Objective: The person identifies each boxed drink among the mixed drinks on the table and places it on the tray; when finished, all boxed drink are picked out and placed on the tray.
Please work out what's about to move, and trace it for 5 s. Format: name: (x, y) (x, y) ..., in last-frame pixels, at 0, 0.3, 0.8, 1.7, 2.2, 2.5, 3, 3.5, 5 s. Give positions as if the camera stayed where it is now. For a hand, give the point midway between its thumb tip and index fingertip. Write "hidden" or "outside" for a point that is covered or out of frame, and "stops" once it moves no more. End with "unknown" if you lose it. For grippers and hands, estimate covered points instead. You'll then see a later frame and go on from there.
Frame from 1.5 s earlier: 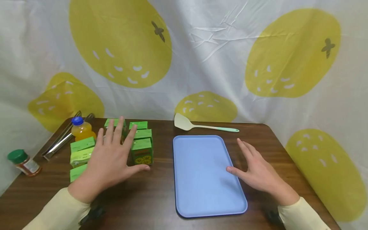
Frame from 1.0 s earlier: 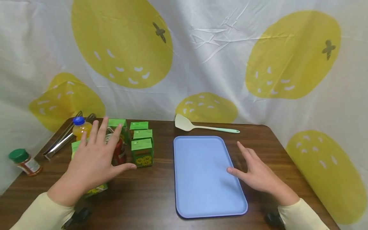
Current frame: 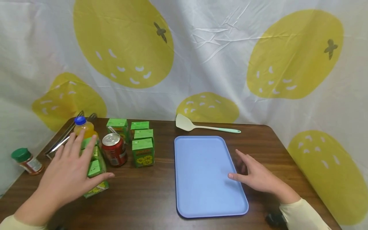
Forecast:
green juice box with yellow flowers: (94, 179) (94, 179) (94, 179) (94, 179) (94, 179) (94, 179) (99, 174) (101, 175) (100, 177)
left hand: (111, 153) (110, 156) (107, 158) (106, 163) (103, 165) (103, 167) (103, 169) (105, 170) (106, 171)
right hand: (232, 159) (231, 162) (229, 166) (230, 170) stops

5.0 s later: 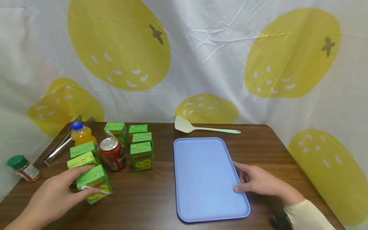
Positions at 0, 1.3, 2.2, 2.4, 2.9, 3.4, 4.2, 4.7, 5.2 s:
green juice box with yellow flowers: (95, 183) (138, 172) (171, 157) (178, 156) (190, 151) (199, 147) (208, 141) (212, 139) (214, 138)
left hand: (104, 176) (145, 165) (177, 151) (184, 149) (196, 145) (204, 141) (213, 136) (216, 133) (218, 132)

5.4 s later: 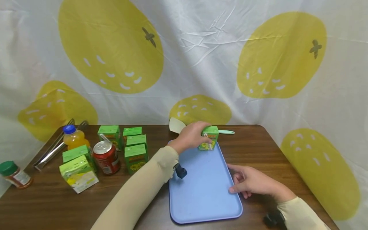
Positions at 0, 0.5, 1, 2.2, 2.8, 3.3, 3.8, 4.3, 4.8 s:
left hand: (212, 132) (213, 131) (212, 129) (191, 133) (166, 140) (145, 144) (125, 145) (112, 149) (104, 155)

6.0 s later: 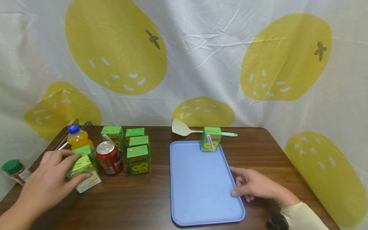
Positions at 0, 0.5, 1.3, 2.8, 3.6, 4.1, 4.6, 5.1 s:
lime and white juice box: (84, 174) (85, 174) (85, 175) (106, 179) (134, 174) (151, 171) (172, 162) (191, 159)
left hand: (92, 164) (92, 165) (95, 167) (113, 172) (141, 167) (159, 165) (177, 156) (196, 153)

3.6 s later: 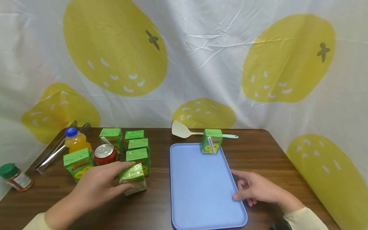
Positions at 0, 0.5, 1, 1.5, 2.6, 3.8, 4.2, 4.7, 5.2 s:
lime and white juice box: (133, 179) (151, 176) (172, 165) (191, 162) (210, 155) (215, 153) stops
left hand: (140, 171) (159, 169) (178, 159) (197, 155) (215, 147) (219, 146) (219, 146) (212, 146) (206, 151)

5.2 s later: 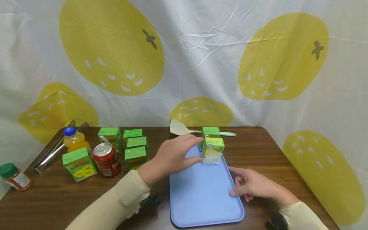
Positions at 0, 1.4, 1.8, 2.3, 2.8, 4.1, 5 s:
left hand: (204, 148) (129, 146) (112, 147) (101, 150) (94, 155) (87, 156) (85, 159)

